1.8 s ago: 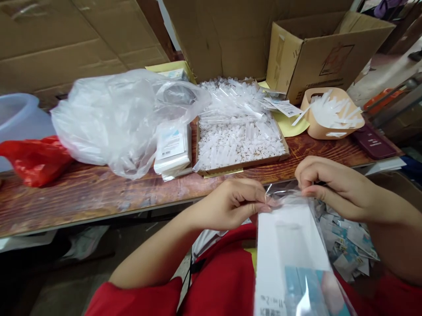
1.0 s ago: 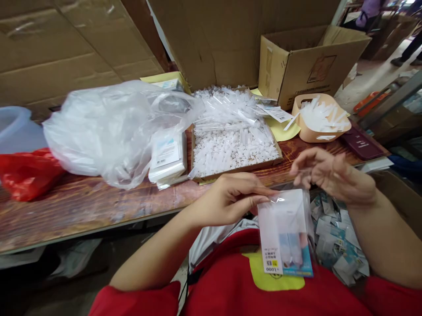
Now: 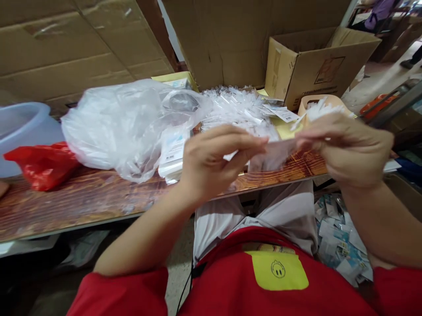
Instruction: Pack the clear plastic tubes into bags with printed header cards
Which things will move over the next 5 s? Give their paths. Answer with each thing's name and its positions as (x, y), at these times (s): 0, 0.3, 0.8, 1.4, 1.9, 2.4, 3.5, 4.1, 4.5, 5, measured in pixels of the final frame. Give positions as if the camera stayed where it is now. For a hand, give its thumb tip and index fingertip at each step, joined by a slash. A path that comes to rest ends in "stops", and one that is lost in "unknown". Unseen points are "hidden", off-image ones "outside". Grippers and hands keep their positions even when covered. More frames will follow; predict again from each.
clear bag of tubes with printed card: (276, 154) (263, 155) (260, 167) (258, 165) (254, 164) (266, 165) (304, 204) hidden hidden hidden
clear bag of tubes with printed card: (285, 114) (285, 114) (285, 114) (285, 114) (285, 114) (285, 114) (285, 114) (285, 114) (285, 114) (293, 134)
left hand: (263, 148)/(269, 145) (254, 159)/(257, 159) (259, 189)/(255, 190) (255, 187)/(249, 189) (254, 182)/(236, 184) (257, 178)/(246, 161) (296, 222)/(290, 210) (306, 192)/(301, 178) (287, 193)/(282, 191) (273, 147)/(260, 125)
right hand: (298, 141)/(300, 137) (280, 152)/(280, 152) (276, 188)/(280, 185) (273, 181)/(278, 182) (266, 184)/(274, 178) (272, 174)/(269, 165) (295, 204)/(299, 207) (331, 172)/(328, 160) (295, 130)/(288, 126) (301, 105)/(296, 104)

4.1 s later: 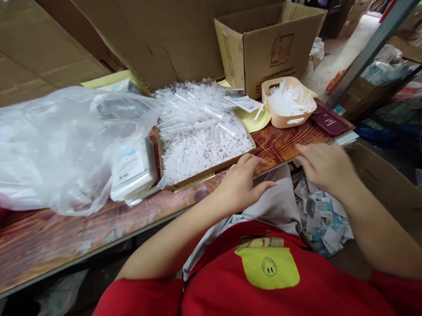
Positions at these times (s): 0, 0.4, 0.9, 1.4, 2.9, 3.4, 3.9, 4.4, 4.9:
clear bag of tubes with printed card: (245, 104) (245, 104) (247, 127) (209, 141) (217, 154) (219, 153) (219, 152) (217, 153) (217, 171)
left hand: (274, 184)/(268, 170) (255, 189)/(251, 187) (219, 147)/(199, 125) (203, 159)/(186, 150) (226, 177)/(228, 182) (222, 176)/(223, 181) (218, 176)/(224, 181) (213, 174)/(219, 170) (204, 200)/(212, 193)
right hand: (298, 157)/(294, 145) (259, 120)/(252, 116) (239, 94)/(233, 93) (221, 157)/(218, 162) (230, 184)/(232, 183) (239, 173)/(245, 176) unknown

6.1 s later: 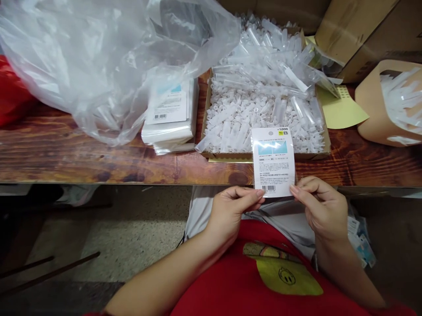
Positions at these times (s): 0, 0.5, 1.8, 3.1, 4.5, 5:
clear bag of tubes with printed card: (273, 162) (275, 161) (360, 222) outside hidden hidden
clear bag of tubes with printed card: (322, 81) (322, 81) (322, 81) (322, 81) (291, 133) (287, 131)
left hand: (268, 191)/(255, 198) (277, 193)/(258, 197) (362, 216)/(321, 200) (390, 213)/(386, 184) (302, 170)/(290, 177) (299, 155)/(290, 163)
right hand: (291, 187)/(300, 198) (287, 190)/(278, 179) unknown

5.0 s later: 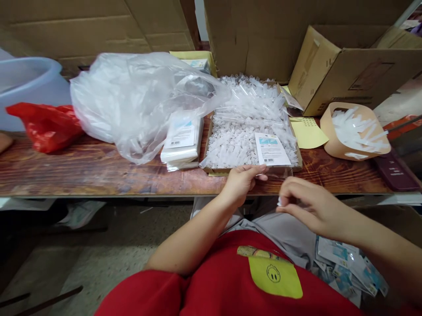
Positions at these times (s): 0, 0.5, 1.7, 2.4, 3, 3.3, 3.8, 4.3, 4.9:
clear bag of tubes with printed card: (272, 151) (272, 152) outside (266, 292) (281, 146) (273, 168) (272, 177) (270, 173) (268, 170)
white adhesive backing strip: (280, 202) (359, 127) hidden hidden hidden hidden hidden hidden hidden
left hand: (271, 167)/(268, 174) (267, 166)/(264, 177) (272, 287)/(267, 276) (261, 246)/(265, 233) (269, 143)/(269, 142) (260, 178)/(269, 179) (259, 203)/(265, 199) (263, 199)/(258, 195) (263, 193)/(254, 194)
right hand: (288, 196)/(291, 205) (350, 130)/(362, 131) (291, 308)/(291, 291) (283, 240)/(280, 236) (300, 144)/(299, 141) (289, 181)/(290, 179) (288, 202)/(289, 198) (285, 196)/(287, 197) (279, 189)/(285, 192)

